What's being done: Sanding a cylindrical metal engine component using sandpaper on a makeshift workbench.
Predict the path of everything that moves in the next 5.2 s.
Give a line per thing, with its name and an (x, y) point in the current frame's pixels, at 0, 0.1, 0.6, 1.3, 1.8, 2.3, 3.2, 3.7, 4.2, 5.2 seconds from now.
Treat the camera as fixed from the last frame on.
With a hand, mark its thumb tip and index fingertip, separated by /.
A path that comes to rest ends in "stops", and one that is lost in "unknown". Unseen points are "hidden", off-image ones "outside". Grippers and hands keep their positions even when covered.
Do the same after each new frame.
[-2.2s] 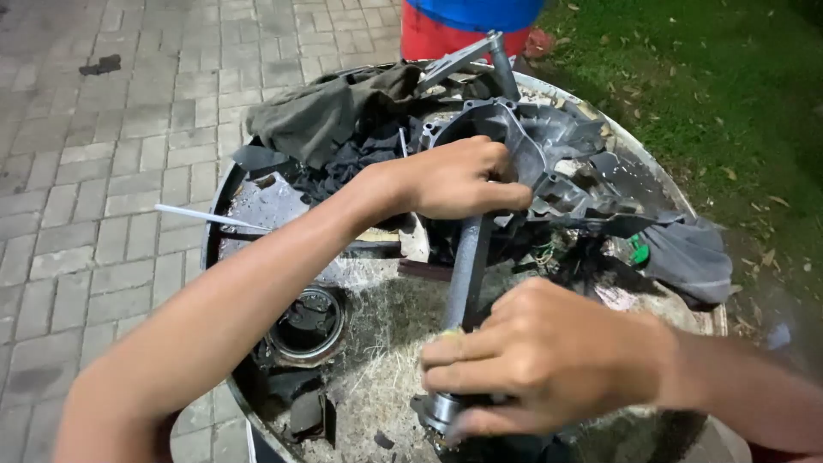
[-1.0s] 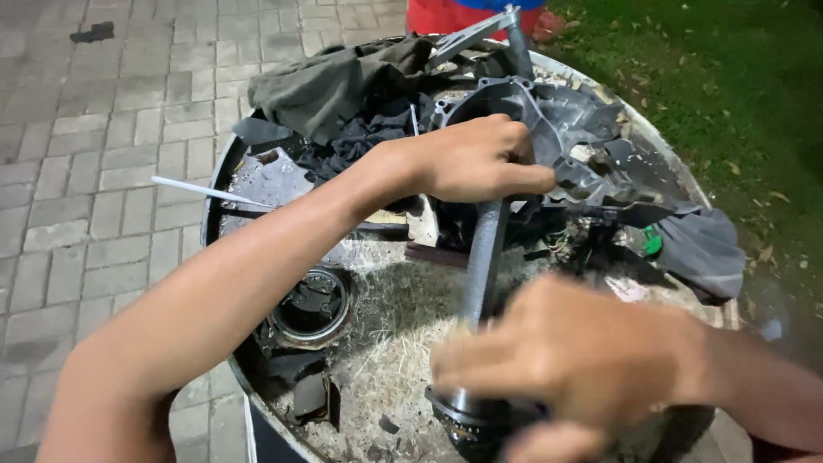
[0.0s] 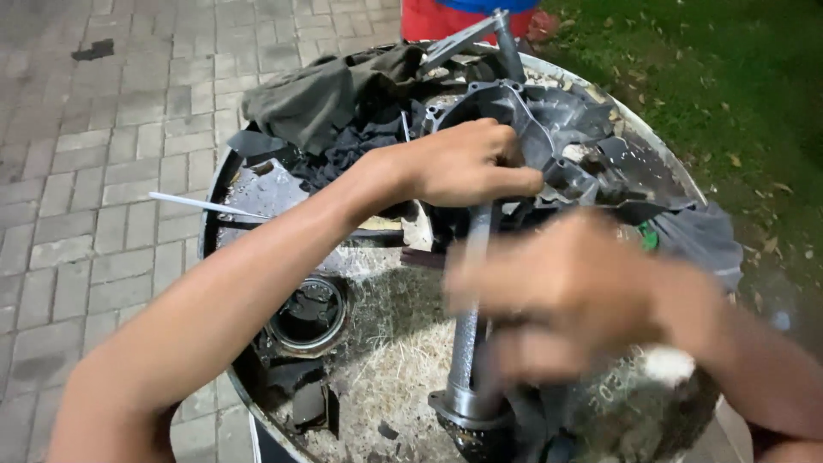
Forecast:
cylindrical metal engine part: (471, 302) (472, 283) (471, 289) (476, 269) (472, 283) (476, 264) (474, 277) (479, 258) (472, 284) (472, 289)
yellow sandpaper piece: hidden hidden (473, 229) (470, 274) (470, 229) (463, 291) (459, 315) (464, 281) (467, 230) (475, 233)
right hand: (468, 393)/(446, 318) (463, 319)/(454, 254) (467, 364)/(448, 279) (451, 404)/(455, 324) (477, 269)/(464, 242) (484, 430)/(467, 355) (482, 452)/(472, 376) (463, 430)/(459, 326) (473, 351)/(457, 285) (467, 374)/(462, 287)

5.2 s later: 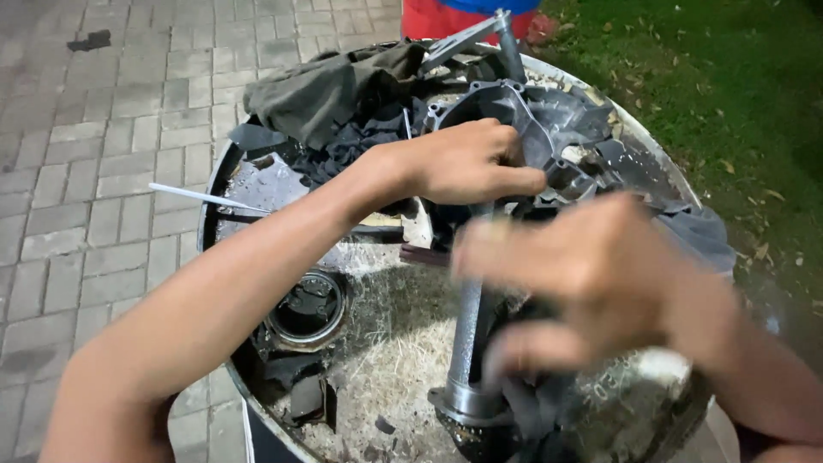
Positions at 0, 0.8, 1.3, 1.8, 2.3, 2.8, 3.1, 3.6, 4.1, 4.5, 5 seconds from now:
cylindrical metal engine part: (471, 291) (468, 304) (476, 279) (474, 276) (478, 274) (477, 274) (477, 275) (472, 282) (479, 277) (471, 288) (479, 281)
yellow sandpaper piece: (476, 234) (459, 284) (462, 343) (460, 229) (465, 310) (462, 313) (461, 314) (467, 240) (462, 325) (467, 253) (460, 329)
right hand: (466, 373)/(462, 287) (485, 321)/(452, 300) (495, 448)/(439, 397) (488, 279)/(472, 247) (476, 424)/(463, 388) (484, 450)/(450, 355) (477, 444)/(474, 386) (481, 279)/(469, 257) (491, 435)/(443, 383) (476, 306)/(464, 291) (487, 433)/(443, 377)

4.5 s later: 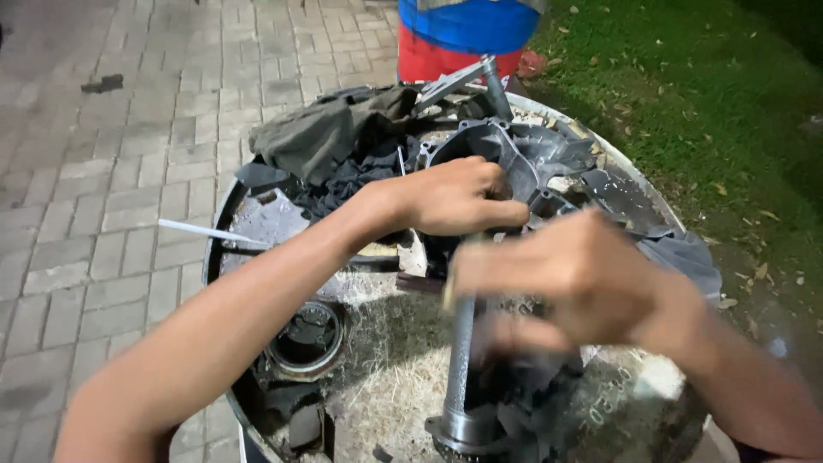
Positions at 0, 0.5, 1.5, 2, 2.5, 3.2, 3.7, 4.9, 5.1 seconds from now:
cylindrical metal engine part: (464, 311) (472, 304) (463, 326) (471, 302) (464, 341) (471, 302) (468, 330) (466, 326) (471, 300)
yellow sandpaper piece: (457, 277) (453, 351) (462, 283) (446, 355) (470, 272) (452, 375) (469, 268) (467, 263) (465, 309)
right hand: (466, 327)/(455, 313) (480, 453)/(438, 399) (463, 348)/(452, 332) (479, 461)/(444, 395) (465, 389)/(439, 312) outside/(441, 430) (470, 374)/(450, 310) (464, 324)/(456, 311) (475, 362)/(450, 352)

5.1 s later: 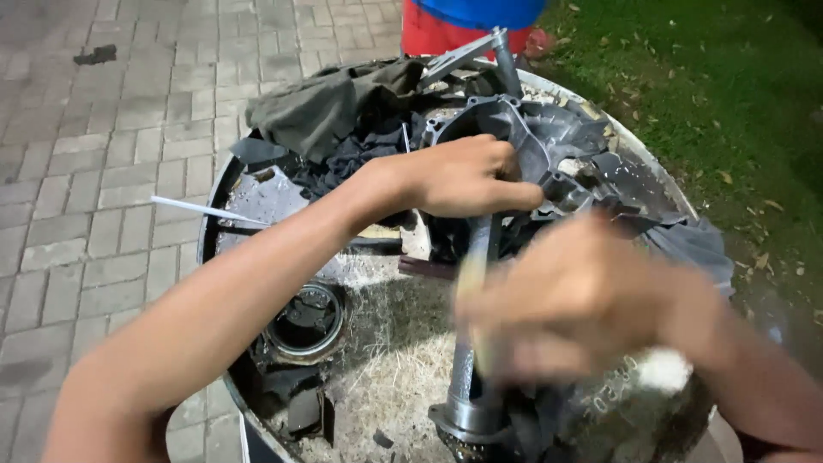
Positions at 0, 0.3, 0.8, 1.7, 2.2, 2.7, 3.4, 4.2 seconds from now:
cylindrical metal engine part: (476, 283) (472, 285) (476, 287) (476, 286) (470, 304) (477, 276) (468, 306) (474, 288)
yellow sandpaper piece: (472, 293) (467, 285) (455, 356) (454, 360) (474, 255) (465, 324) (475, 248) (453, 363)
left hand: (546, 198)/(479, 186) (541, 195)/(486, 186) (546, 192)/(483, 187) (545, 193)/(488, 184) (534, 189)/(482, 187) (541, 195)/(477, 188) (530, 195)/(472, 181) (542, 193)/(481, 187)
right hand: (482, 349)/(455, 338) (476, 316)/(462, 321) (469, 448)/(445, 397) (476, 430)/(456, 407) (475, 319)/(466, 274) (483, 376)/(453, 357) (488, 303)/(468, 288) (494, 446)/(466, 432)

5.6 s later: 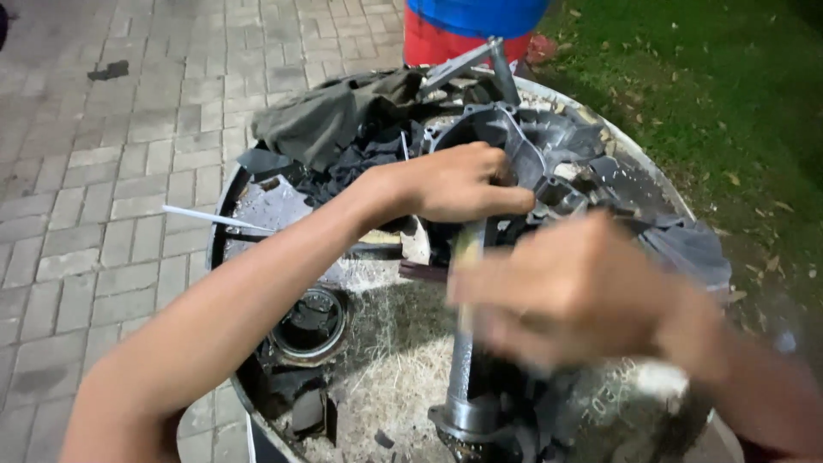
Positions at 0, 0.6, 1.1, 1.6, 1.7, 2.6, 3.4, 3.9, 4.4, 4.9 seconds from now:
cylindrical metal engine part: (468, 302) (466, 302) (472, 293) (469, 314) (472, 288) (476, 281) (466, 316) (474, 287) (465, 314) (472, 287)
yellow sandpaper piece: (465, 264) (467, 246) (451, 363) (468, 268) (451, 333) (461, 296) (464, 273) (449, 349) hidden hidden
left hand: (535, 201)/(473, 195) (527, 202)/(476, 200) (532, 202)/(477, 200) (534, 201)/(475, 198) (533, 202)/(482, 202) (536, 205)/(473, 194) (533, 201)/(467, 194) (536, 201)/(482, 198) (521, 199)/(471, 215) (533, 200)/(474, 196)
right hand: (477, 297)/(457, 317) (476, 296)/(464, 288) (472, 445)/(442, 417) (471, 303)/(454, 301) (468, 389)/(445, 378) (467, 344)/(454, 335) (472, 306)/(459, 316) (459, 437)/(455, 401) (464, 414)/(467, 311) outside/(470, 387)

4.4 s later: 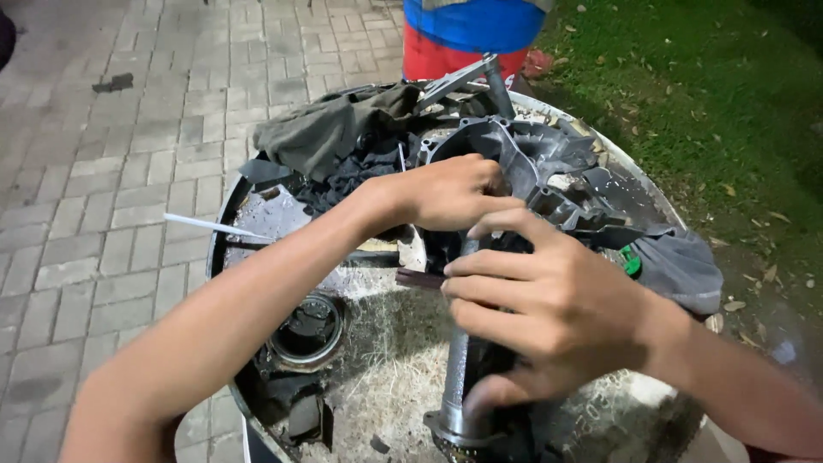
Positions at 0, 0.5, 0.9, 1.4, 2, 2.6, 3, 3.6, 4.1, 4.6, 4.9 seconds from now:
cylindrical metal engine part: (463, 322) (470, 294) (465, 323) (471, 306) (473, 319) (480, 311) (486, 314) (500, 325) (500, 330) (500, 322) (500, 293)
yellow sandpaper piece: hidden hidden hidden hidden hidden hidden hidden (486, 308) (481, 307) (482, 275) hidden
left hand: (517, 208)/(469, 224) (529, 210)/(472, 206) (529, 208)/(472, 211) (529, 211)/(476, 213) (537, 200)/(470, 193) (534, 200)/(470, 210) (534, 207)/(467, 207) (541, 205)/(467, 201) (540, 210)/(482, 217) (539, 206)/(476, 215) (543, 209)/(477, 222)
right hand: (460, 417)/(463, 317) outside/(467, 392) (479, 444)/(460, 324) (494, 454)/(464, 372) (438, 386)/(462, 344) (463, 363)/(463, 335) (478, 359)/(475, 339) (480, 347)/(508, 331) (495, 346)/(497, 331) (503, 336)/(491, 306) (537, 443)/(480, 347)

